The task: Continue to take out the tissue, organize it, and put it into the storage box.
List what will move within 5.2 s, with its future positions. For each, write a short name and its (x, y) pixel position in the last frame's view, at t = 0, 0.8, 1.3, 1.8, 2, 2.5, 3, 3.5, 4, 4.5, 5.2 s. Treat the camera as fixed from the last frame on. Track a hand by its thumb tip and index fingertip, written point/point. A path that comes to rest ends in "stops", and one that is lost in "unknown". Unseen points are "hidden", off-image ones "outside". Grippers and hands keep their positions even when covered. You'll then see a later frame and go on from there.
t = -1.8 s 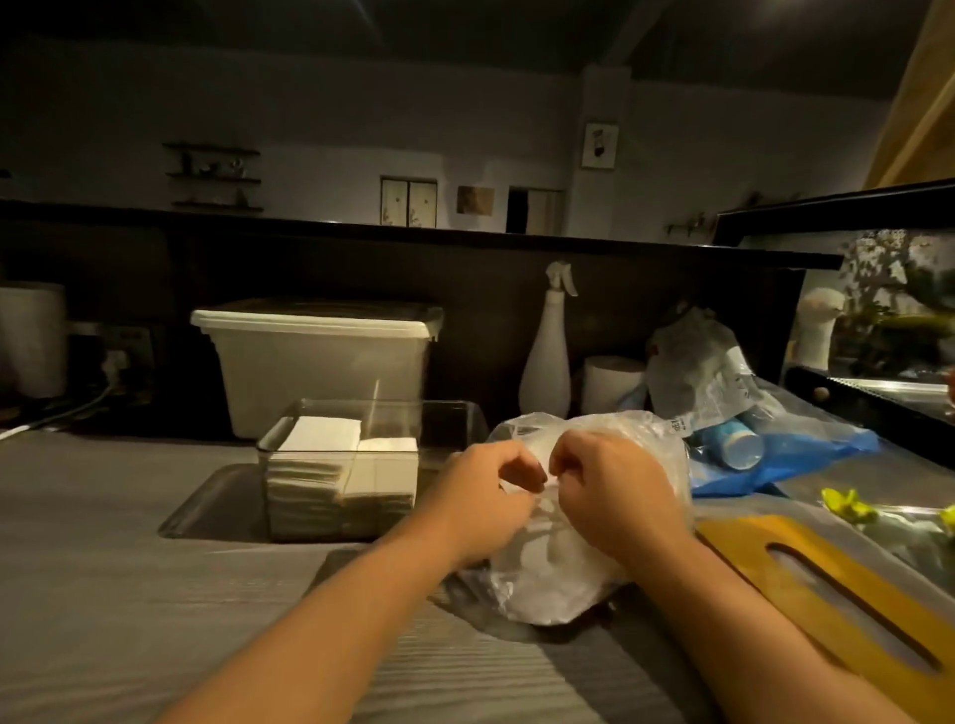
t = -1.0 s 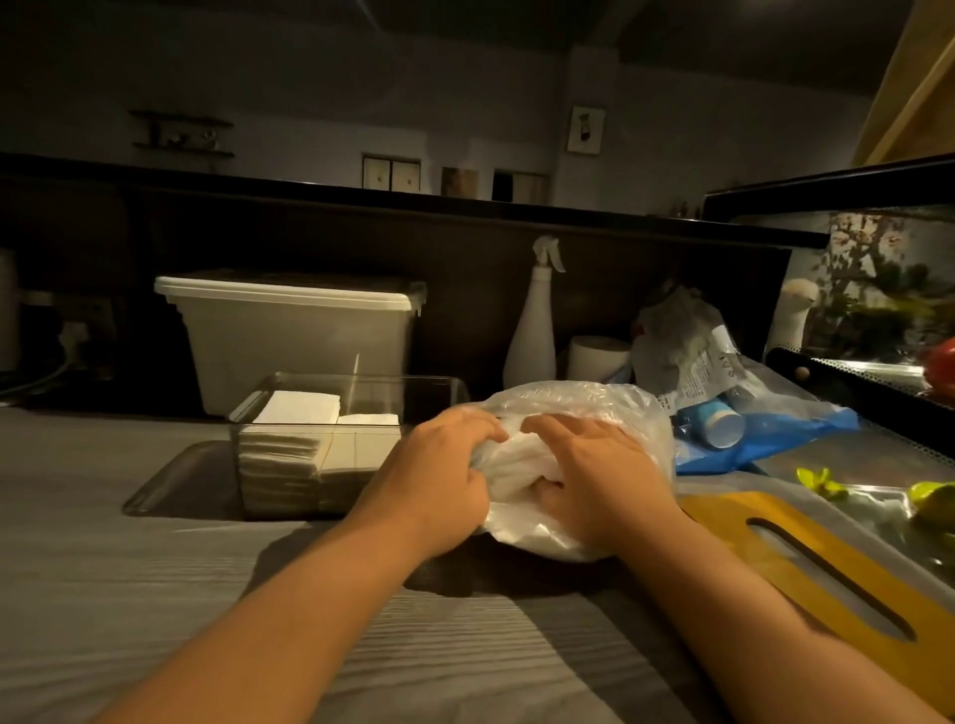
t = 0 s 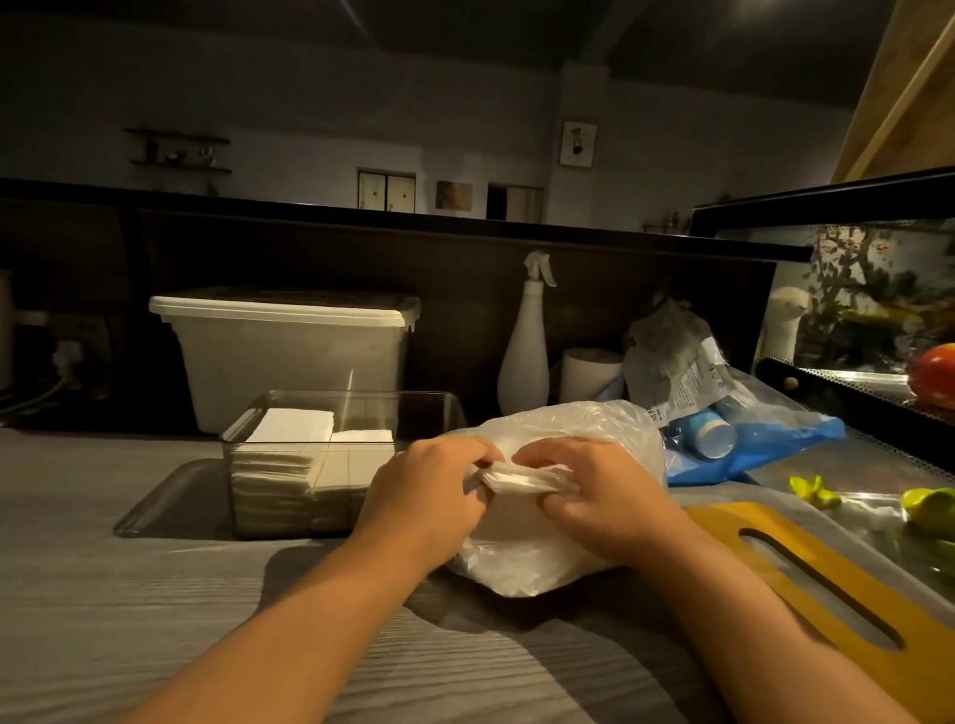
stack of white folded tissues: (522, 478) (505, 467) (493, 452) (493, 456) (492, 467) (472, 449) (468, 451) (498, 494) (491, 492) (463, 444) (462, 446)
translucent plastic bag of tissues: (555, 500) (559, 530) stops
left hand: (495, 470)/(507, 445) (478, 494)/(500, 441) (497, 445)/(472, 426) (497, 445)/(510, 430) (493, 449)/(505, 439) (468, 423)/(465, 402) (465, 427)/(466, 406) (482, 425)/(523, 438) (504, 493)/(513, 453) (460, 435)/(452, 399) (460, 435)/(448, 397)
right hand: (541, 489)/(508, 454) (530, 460)/(512, 456) (523, 460)/(518, 422) (522, 443)/(520, 415) (519, 446)/(522, 420) (530, 451)/(527, 435) (551, 426)/(548, 402) (511, 440)/(520, 430) (515, 436)/(513, 433) (551, 477)/(546, 426) (530, 504)/(529, 461)

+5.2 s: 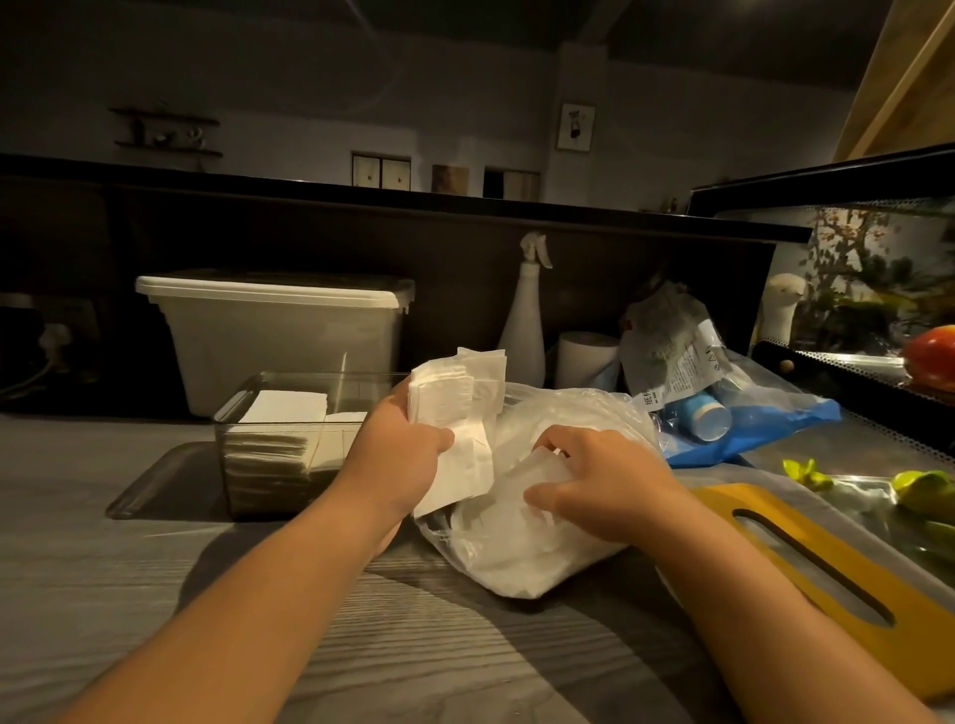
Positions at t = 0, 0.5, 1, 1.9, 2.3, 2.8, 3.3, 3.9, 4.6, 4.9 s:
stack of white folded tissues: (455, 427) (450, 421) (477, 453) (444, 402) (450, 400) (448, 402) (444, 399) (489, 448) (422, 420) (420, 453)
few white folded tissues: hidden (528, 457) (502, 423) hidden hidden hidden hidden hidden hidden hidden
few white folded tissues: hidden hidden hidden hidden hidden (493, 506) (507, 471) (515, 431) hidden hidden
left hand: (453, 416)/(441, 378) (448, 413)/(440, 368) (445, 431)/(476, 407) (448, 390)/(433, 361) (453, 391)/(436, 359) (449, 393)/(433, 360) (452, 400)/(442, 370) (455, 421)/(487, 420) (436, 421)/(432, 380) (419, 445)/(433, 423)
right hand: (524, 485)/(523, 443) (525, 452)/(518, 422) (521, 424)/(518, 398) (554, 465)/(535, 457) (487, 521)/(483, 456) (495, 511)/(473, 456) (514, 455)/(511, 414) (525, 411)/(530, 386) (465, 378)/(468, 382) (463, 397)/(469, 396)

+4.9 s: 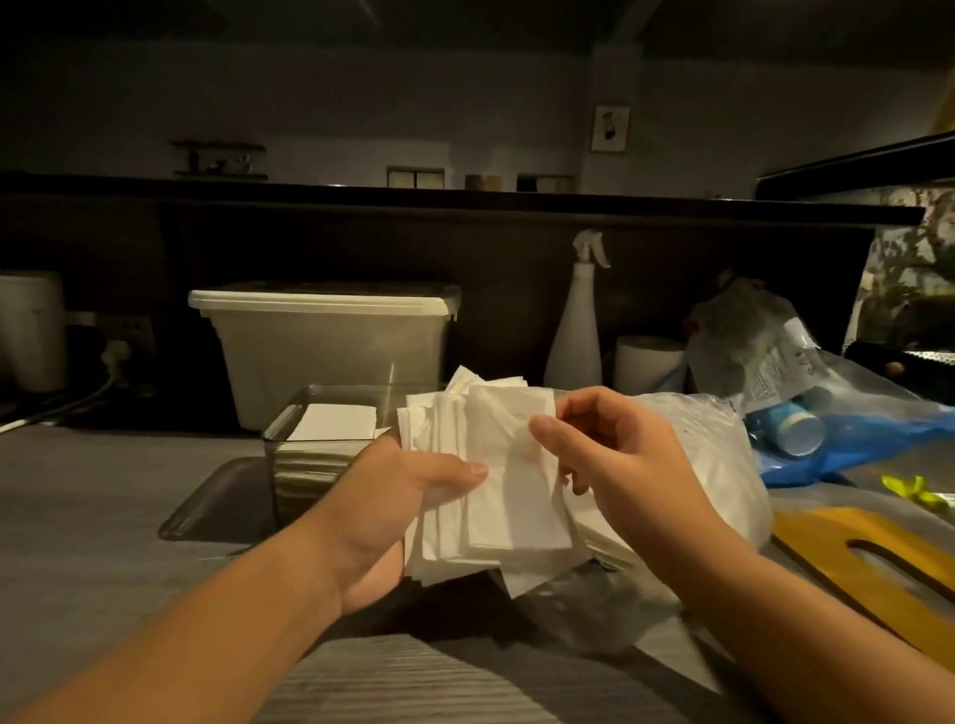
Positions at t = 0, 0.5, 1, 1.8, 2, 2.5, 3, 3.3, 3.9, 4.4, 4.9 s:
stack of white folded tissues: (486, 478) (497, 489) (491, 485) (485, 479) (485, 480) (491, 486) (495, 496) (494, 500) (454, 458) stops
left hand: (485, 468)/(500, 443) (481, 459)/(504, 447) (474, 446)/(491, 433) (468, 439)/(472, 425) (470, 441)/(484, 429) (478, 445)/(490, 431) (484, 445)/(510, 447) (503, 457)/(509, 448) (475, 417)/(443, 416) (449, 413)/(451, 408) (455, 417)/(465, 407)
right hand: (533, 414)/(538, 412) (539, 423)/(546, 421) (543, 430)/(546, 428) (558, 422)/(552, 420) (556, 414)/(547, 423) (543, 420)/(549, 416) (528, 434)/(543, 434) (522, 442)/(546, 420) (481, 509)/(468, 493) (477, 534)/(455, 524) (507, 509)/(488, 461)

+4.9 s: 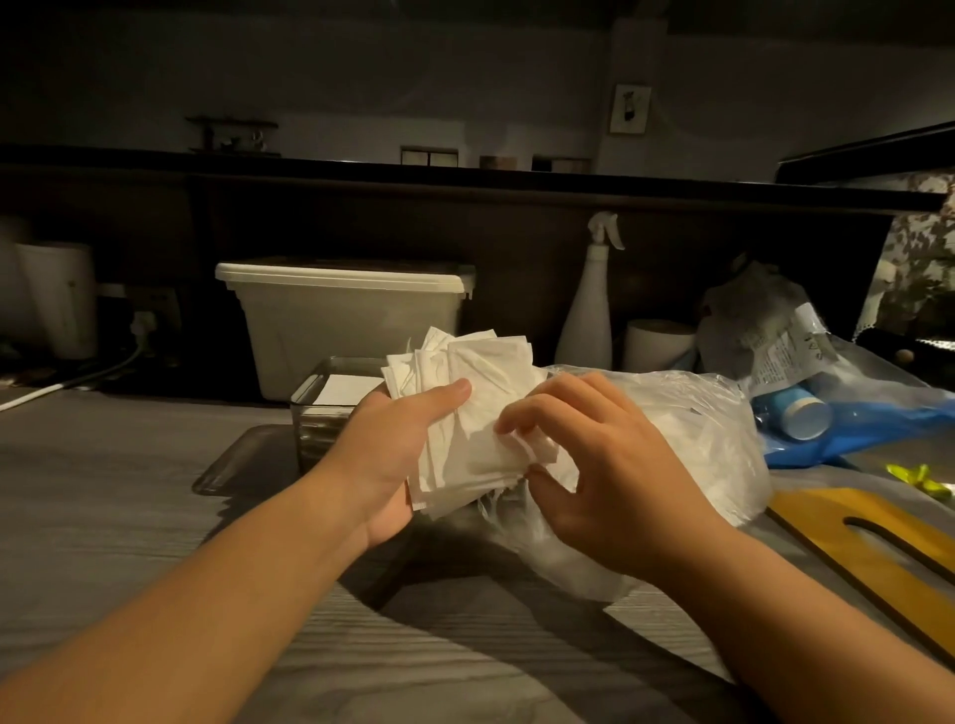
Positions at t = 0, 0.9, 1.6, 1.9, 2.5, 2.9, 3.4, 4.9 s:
stack of white folded tissues: (466, 418) (479, 443) (501, 464) (500, 470) (490, 450) (504, 460) stops
left hand: (469, 384)/(479, 375) (481, 376)/(487, 376) (486, 379)/(535, 406) (517, 449)/(520, 427) (499, 438)/(502, 408) (515, 439)/(538, 423) (487, 414)/(518, 417) (484, 402)/(519, 408)
right hand: (517, 471)/(501, 425) (524, 416)/(518, 418) (522, 399)/(525, 385) (507, 418)/(509, 383) (512, 449)/(512, 405) (532, 410)/(530, 394) (534, 412)/(532, 404) (533, 414)/(533, 405)

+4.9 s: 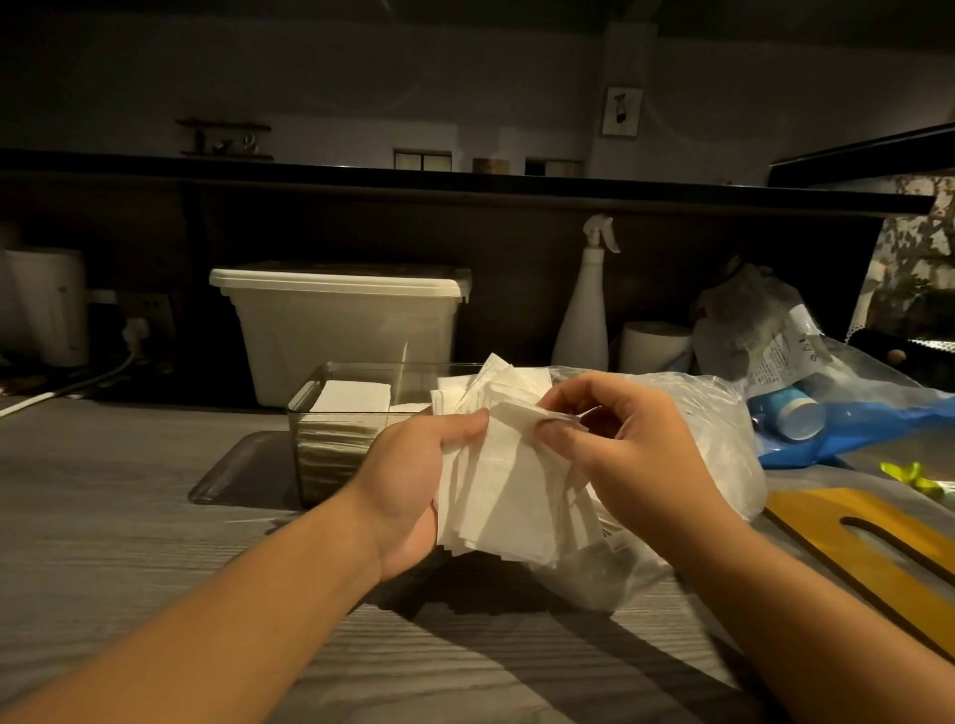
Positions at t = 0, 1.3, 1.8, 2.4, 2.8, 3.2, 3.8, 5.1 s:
stack of white folded tissues: (504, 463) (500, 456) (508, 439) (501, 461) (506, 462) (501, 460) (520, 465) (513, 469)
left hand: (484, 408)/(519, 413) (507, 431)/(524, 416) (477, 402)/(487, 387) (497, 399)/(542, 415) (514, 493)/(515, 427) (499, 421)/(522, 422) (488, 418)/(508, 418) (509, 490)/(511, 430)
right hand: (533, 419)/(533, 410) (525, 431)/(537, 411) (589, 404)/(590, 396) (531, 429)/(528, 409) (517, 444)/(523, 409) (541, 436)/(543, 424) (554, 416)/(542, 399) (529, 443)/(531, 410)

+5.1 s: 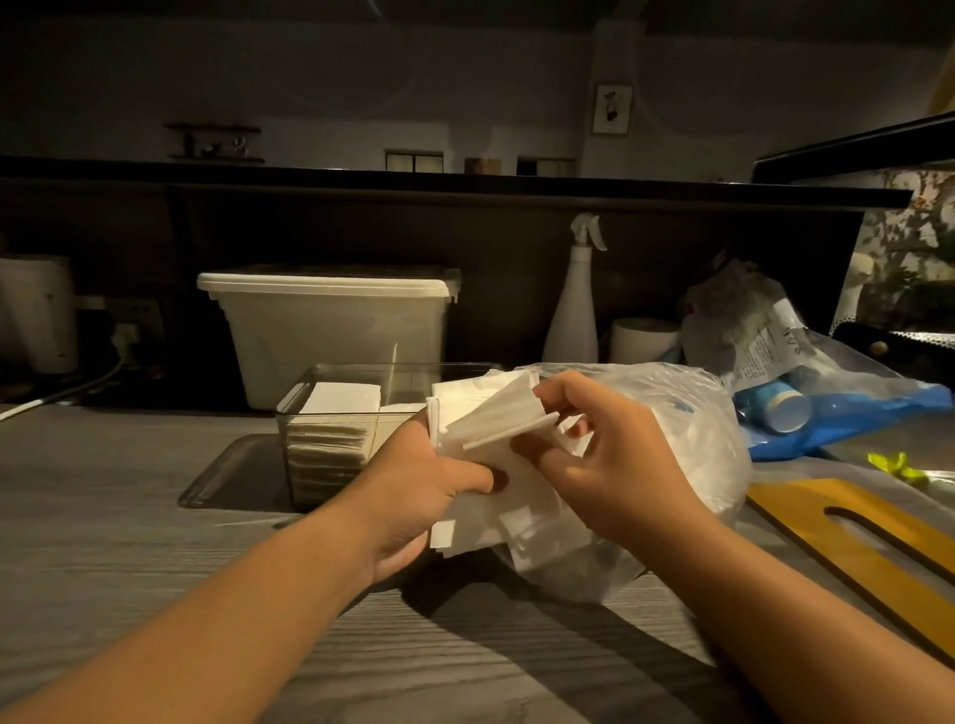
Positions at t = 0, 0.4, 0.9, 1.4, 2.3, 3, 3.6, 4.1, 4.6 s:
stack of white folded tissues: (500, 466) (493, 455) (500, 461) (519, 451) (485, 439) (480, 449) (494, 445) (492, 443) (499, 423)
left hand: (497, 487)/(498, 428) (499, 472)/(491, 427) (500, 476)/(508, 422) (501, 483)/(500, 423) (484, 453)/(482, 391) (443, 393)/(469, 378) (445, 365)/(514, 376) (457, 376)/(504, 376) (439, 377)/(452, 363)
right hand: (515, 440)/(516, 408) (503, 434)/(528, 349) (513, 434)/(518, 415) (597, 370)/(600, 347) (516, 424)/(530, 408) (518, 444)/(508, 416) (514, 417)/(505, 401) (504, 427)/(508, 404) (552, 421)/(544, 385)

